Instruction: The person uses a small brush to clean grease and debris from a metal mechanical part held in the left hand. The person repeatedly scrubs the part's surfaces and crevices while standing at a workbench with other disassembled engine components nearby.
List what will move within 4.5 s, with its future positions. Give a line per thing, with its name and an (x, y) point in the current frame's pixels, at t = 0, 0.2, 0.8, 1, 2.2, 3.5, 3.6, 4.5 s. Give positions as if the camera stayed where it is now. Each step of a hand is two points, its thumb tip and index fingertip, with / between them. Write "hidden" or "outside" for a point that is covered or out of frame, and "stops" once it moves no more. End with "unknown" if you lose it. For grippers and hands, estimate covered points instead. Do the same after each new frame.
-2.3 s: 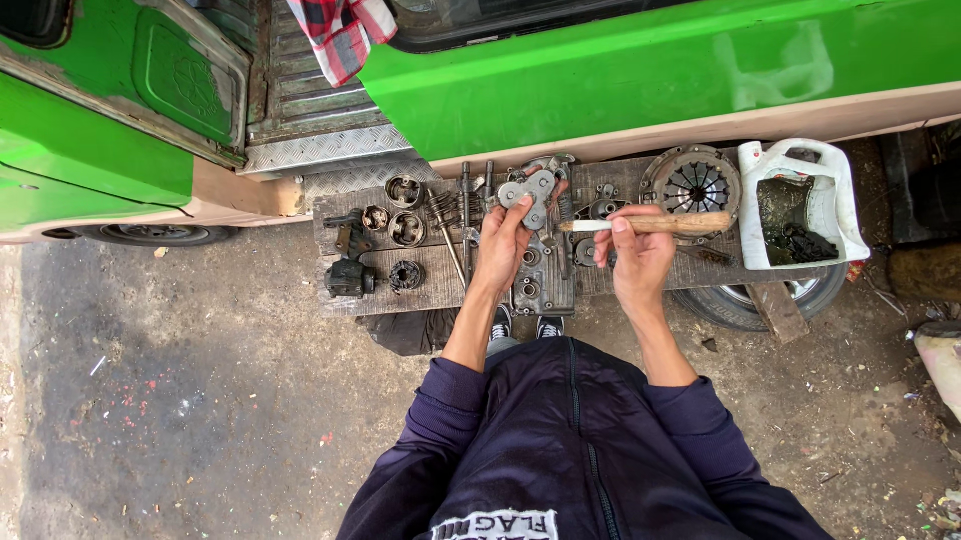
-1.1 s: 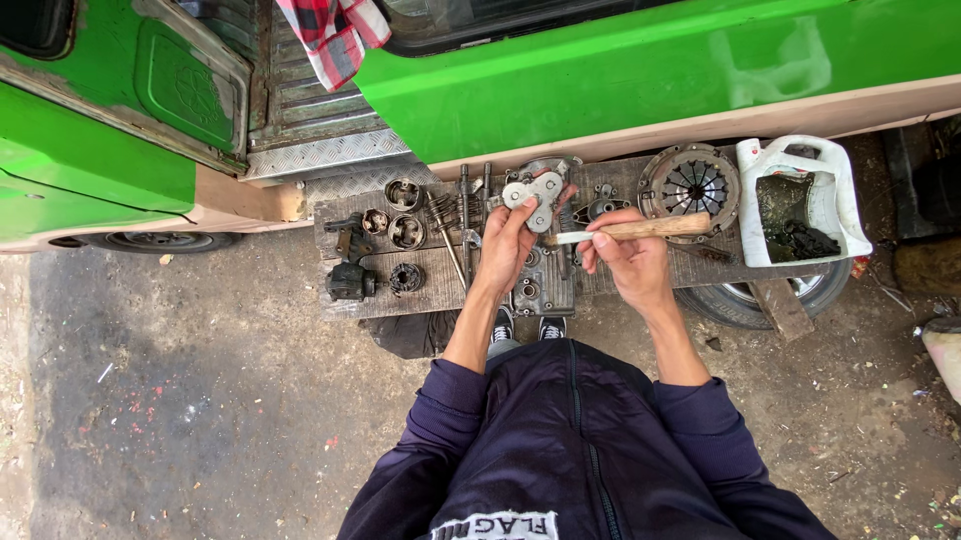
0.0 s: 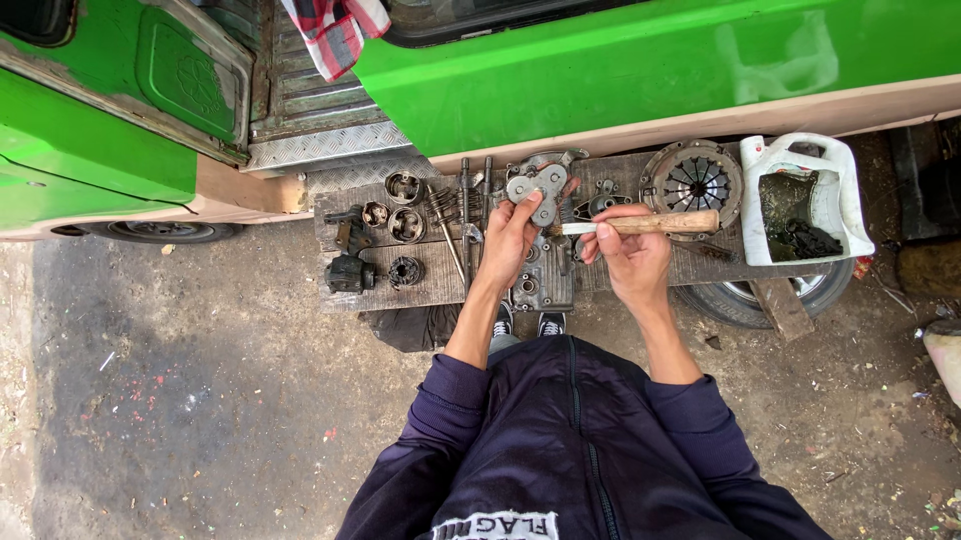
grey metal latch-like part with bent rods: (538, 192) (538, 193) (534, 190) (537, 191) (528, 192) (559, 220) stops
small brush with wooden handle: (635, 225) (642, 229) (648, 225) (659, 212) (626, 224) (685, 193) (674, 187) (682, 191)
left hand: (533, 194)/(551, 186) (536, 193)/(553, 184) (536, 194)/(542, 162) (544, 192)/(544, 157) (539, 194)/(520, 151) (565, 232)/(558, 175) stops
right hand: (600, 226)/(598, 217) (609, 228)/(608, 218) (616, 220)/(610, 215) (622, 207)/(621, 203) (591, 226)/(592, 226) (652, 184)/(644, 181) (641, 188)/(637, 183) (642, 185)/(645, 177)

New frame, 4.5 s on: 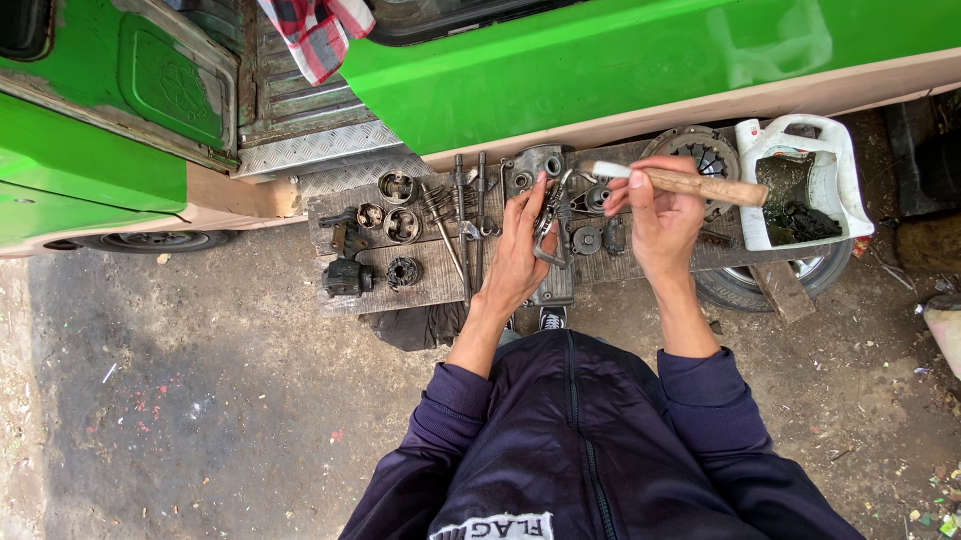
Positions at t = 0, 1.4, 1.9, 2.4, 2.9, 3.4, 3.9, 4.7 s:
grey metal latch-like part with bent rods: (548, 218) (512, 187) (522, 202) (528, 207) stops
small brush with wooden handle: (673, 181) (688, 188) (618, 215) (642, 193) (623, 211) (593, 234) (632, 211) (620, 212)
left hand: (559, 225)/(544, 168) (515, 197)/(504, 167) (502, 200)/(538, 188) (512, 204)/(557, 205) (514, 206)/(553, 208) (509, 198)/(550, 198) (516, 206)/(557, 208) (512, 208)/(552, 208)
right hand: (632, 177)/(635, 169) (645, 172)/(652, 162) (588, 220)/(586, 206) (603, 195)/(603, 187) (585, 217)/(584, 206) (562, 243)/(565, 232) (595, 213)/(598, 203) (580, 224)/(584, 210)

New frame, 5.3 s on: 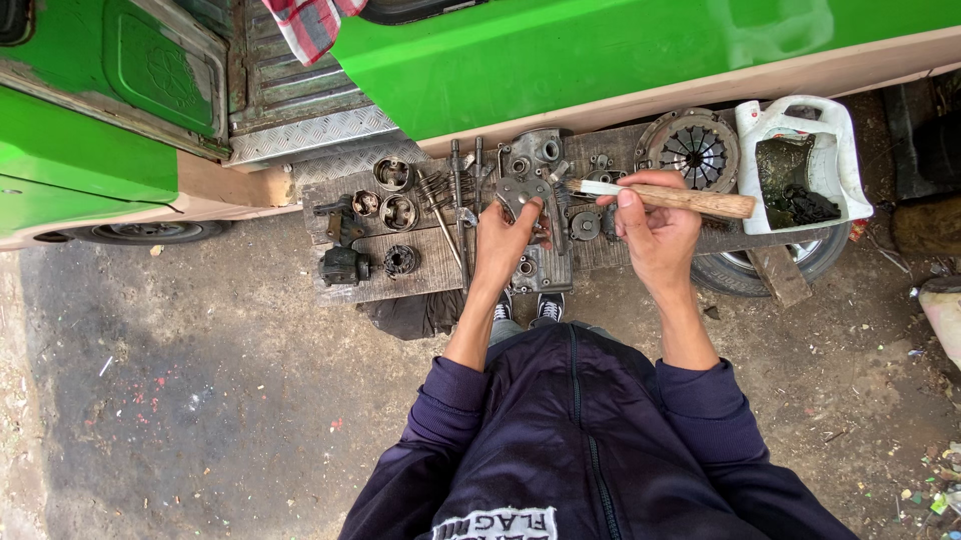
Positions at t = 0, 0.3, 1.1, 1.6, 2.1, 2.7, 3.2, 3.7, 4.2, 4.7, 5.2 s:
grey metal latch-like part with bent rods: (524, 195) (526, 209) (527, 212) (530, 212) (530, 217) (534, 214) (532, 212) (532, 210) (534, 223) (544, 234) (544, 229)
small brush with wooden handle: (661, 197) (602, 209) (639, 208) (633, 207) (591, 224) (632, 204) (607, 213) (649, 209) (603, 222) (588, 225) (598, 223)
left hand: (535, 198)/(538, 200) (541, 214)/(523, 202) (538, 224)/(518, 223) (541, 227)/(519, 232) (543, 230)/(520, 231) (541, 229)/(518, 228) (539, 222)/(514, 210) (543, 219)/(514, 213) (548, 218)/(537, 237) (557, 224)/(556, 242) (547, 220)/(548, 244)
right hand: (623, 193)/(623, 183) (566, 220)/(567, 203) (606, 196)/(615, 183) (595, 207)/(600, 193) (565, 230)/(565, 214) (595, 203)/(600, 190) (575, 220)/(574, 207) (608, 192)/(616, 176) (568, 222)/(568, 206) (563, 231)/(561, 214) (566, 222)/(566, 205)

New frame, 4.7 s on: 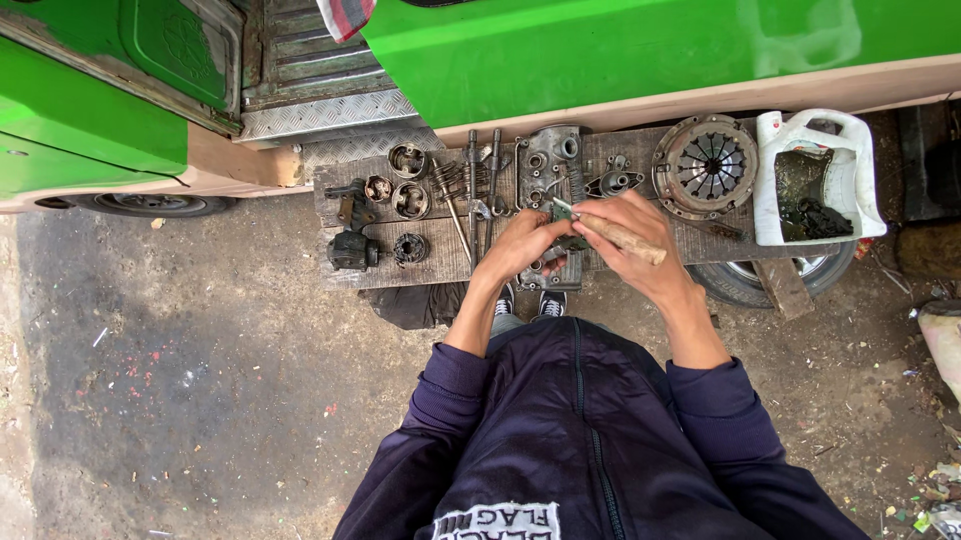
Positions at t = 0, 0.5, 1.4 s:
small brush with wooden handle: (605, 228) (616, 226) (645, 202)
right hand: (579, 232)/(579, 215) (584, 223)/(585, 206) (613, 199)/(614, 184)

